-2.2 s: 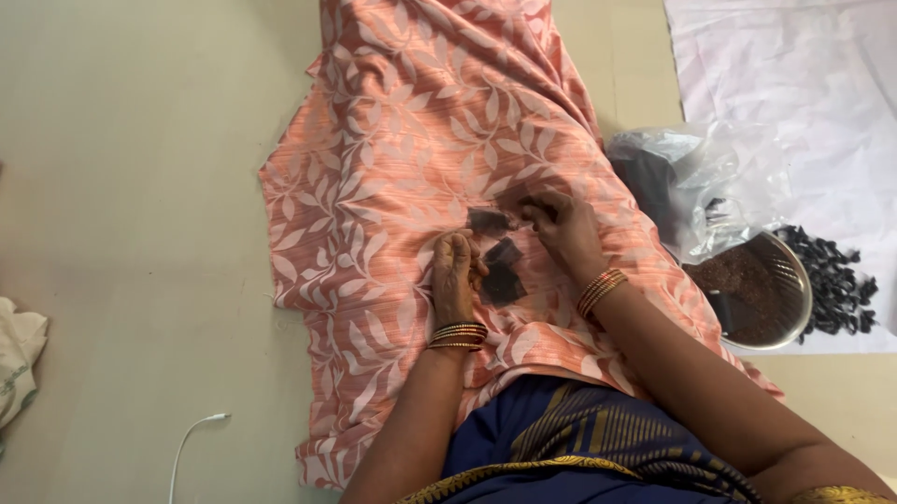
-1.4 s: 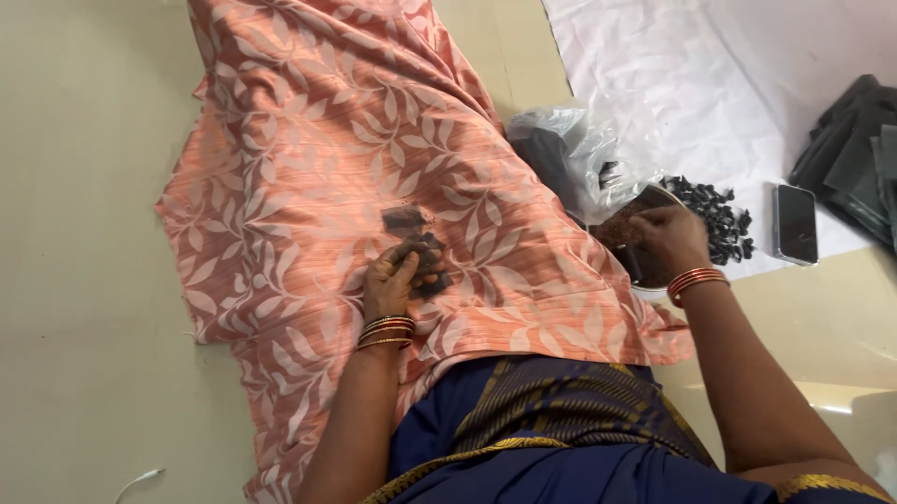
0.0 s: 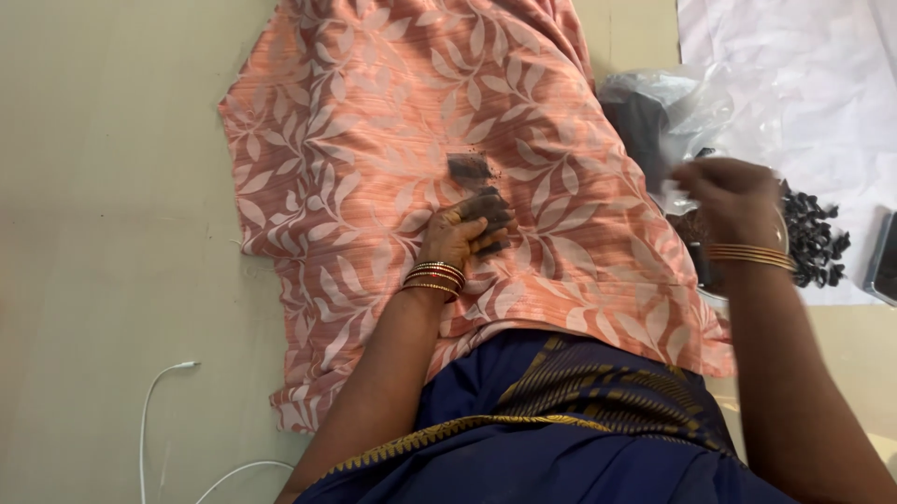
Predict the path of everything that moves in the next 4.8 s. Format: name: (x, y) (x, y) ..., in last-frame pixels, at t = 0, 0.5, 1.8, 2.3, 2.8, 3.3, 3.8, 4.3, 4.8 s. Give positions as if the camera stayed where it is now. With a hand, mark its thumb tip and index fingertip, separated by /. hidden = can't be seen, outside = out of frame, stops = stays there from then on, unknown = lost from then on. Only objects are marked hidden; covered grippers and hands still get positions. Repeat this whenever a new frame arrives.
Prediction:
black mesh square (seed wrapper): (484, 211) (482, 225) (481, 233) (482, 238) (486, 239) (490, 238) stops
left hand: (486, 222)/(497, 199) (488, 238)/(499, 217) (485, 241)/(499, 227) (482, 243)/(493, 230) (486, 244)/(497, 229) (490, 241)/(501, 228) (489, 241)/(504, 227) (489, 241)/(503, 229) (483, 235)/(488, 225)
right hand: (682, 173)/(679, 173) (496, 224)/(495, 223) (612, 166)/(619, 163) (679, 230)/(683, 223) (669, 230)/(674, 225) (614, 196)/(617, 187) (517, 218)/(513, 213) (511, 228)/(498, 220) (512, 232)/(503, 216)

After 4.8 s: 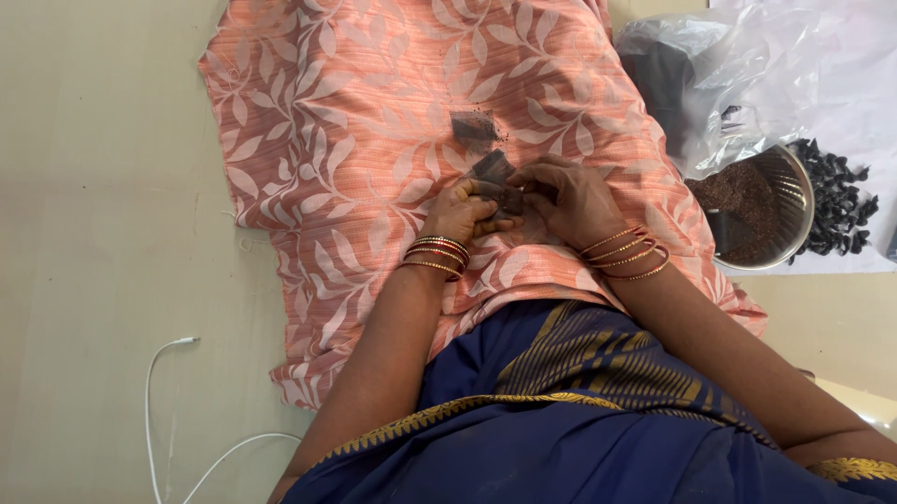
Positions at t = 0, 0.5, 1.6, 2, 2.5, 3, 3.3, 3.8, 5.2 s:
black mesh square (seed wrapper): (500, 197) (504, 210) (500, 193) (502, 195) (504, 194) (501, 191) (499, 192) (497, 188) (484, 187)
left hand: (494, 201)/(500, 191) (495, 207)/(494, 194) (496, 202)/(497, 194) (494, 201)/(495, 194) (494, 194)/(496, 182) (495, 193)/(498, 190) (493, 197)/(497, 192) (488, 182)/(487, 185) (483, 184)/(480, 184)
right hand: (526, 199)/(517, 182) (519, 198)/(518, 190) (511, 193)/(509, 164) (514, 196)/(505, 163) (517, 197)/(509, 165) (517, 192)/(516, 146) (512, 196)/(514, 142) (507, 192)/(502, 169) (490, 223)/(494, 188)

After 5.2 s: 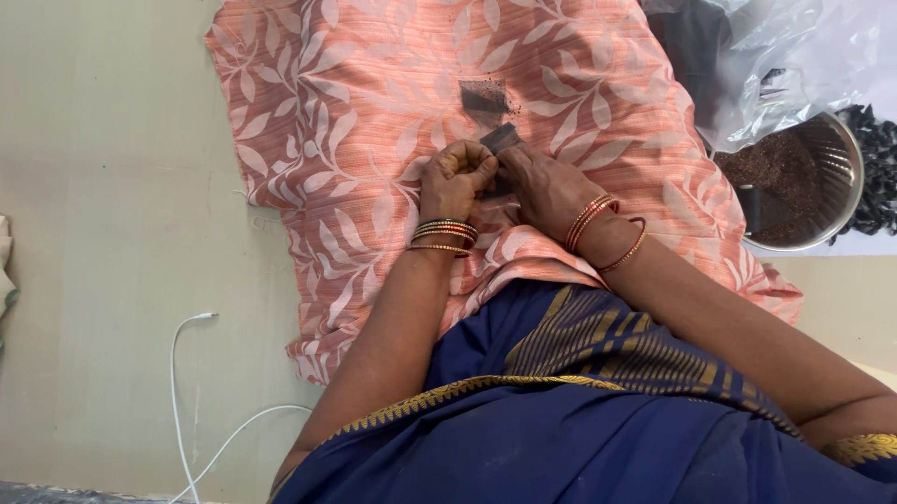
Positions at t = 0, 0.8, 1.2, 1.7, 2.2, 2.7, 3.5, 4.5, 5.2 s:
left hand: (497, 160)/(493, 159) (496, 156)/(497, 155) (507, 154)/(503, 155) (496, 152)/(494, 156) (491, 149)/(489, 153) (497, 150)/(496, 155) (484, 145)/(487, 153) (492, 143)/(492, 157) (492, 145)/(485, 160)
right hand: (503, 200)/(507, 163) (501, 179)/(508, 163) (519, 184)/(515, 183) (504, 168)/(505, 170) (503, 202)/(504, 156) (509, 159)/(504, 179) (495, 174)/(497, 158) (502, 179)/(502, 161) (492, 166)/(492, 148)

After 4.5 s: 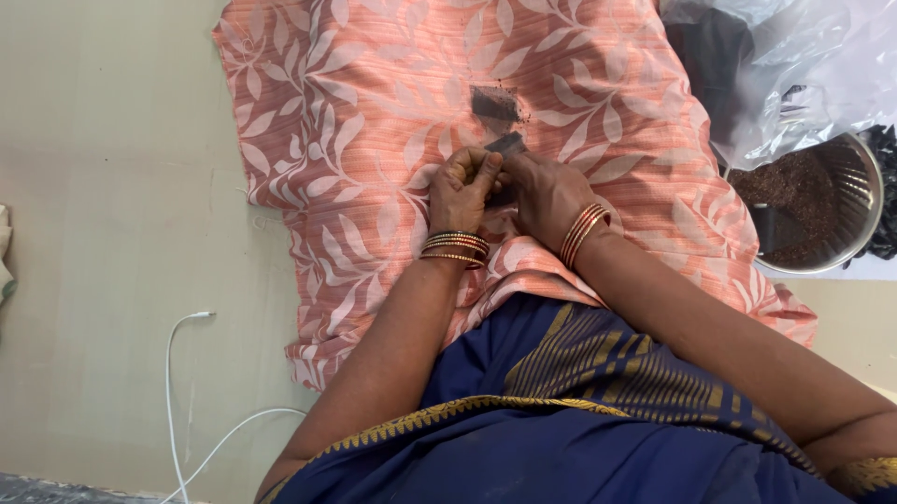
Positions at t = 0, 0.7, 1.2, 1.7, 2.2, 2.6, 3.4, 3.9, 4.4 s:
black mesh square (seed wrapper): (502, 165) (500, 168) (529, 162) hidden hidden hidden hidden hidden hidden
black mesh square: hidden hidden (516, 199) (516, 199) (516, 199) (516, 199) (518, 169) (502, 175) (495, 175)
black mesh square: hidden hidden hidden hidden hidden hidden (531, 157) (558, 142) (553, 143)
left hand: (500, 154)/(499, 167) (500, 156)/(492, 171) (500, 151)/(497, 174) (484, 150)/(503, 175) (447, 159)/(491, 173) (432, 159)/(476, 151) (509, 153)/(490, 134) (493, 159)/(485, 150) (460, 142)/(471, 126)
right hand: (509, 190)/(509, 171) (500, 177)/(500, 159) (536, 169)/(538, 156) outside (881, 137)/(896, 132) (755, 120)/(747, 104) (542, 142)/(543, 140) (551, 119)/(555, 120) (555, 122)/(560, 98)

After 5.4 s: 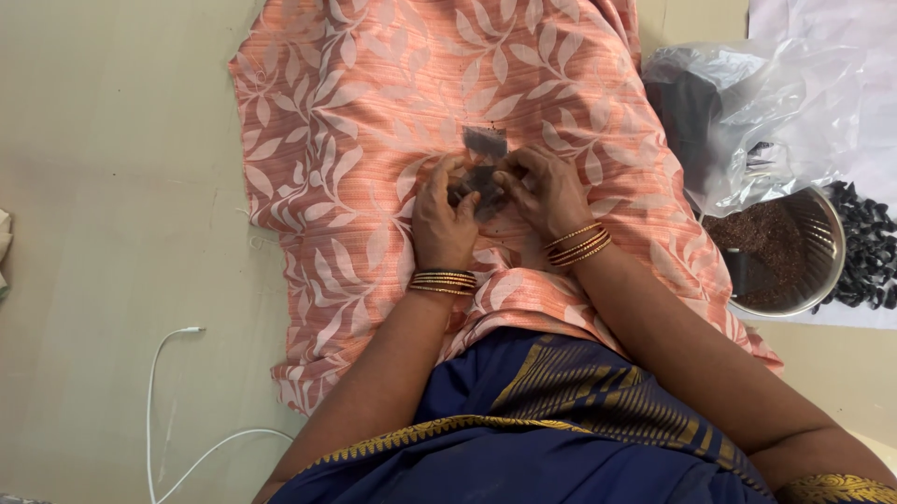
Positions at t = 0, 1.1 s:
black mesh square: (481, 192) (493, 213)
left hand: (474, 196)/(453, 155) (494, 210)/(505, 203)
right hand: (495, 181)/(504, 166) (717, 224)/(742, 221)

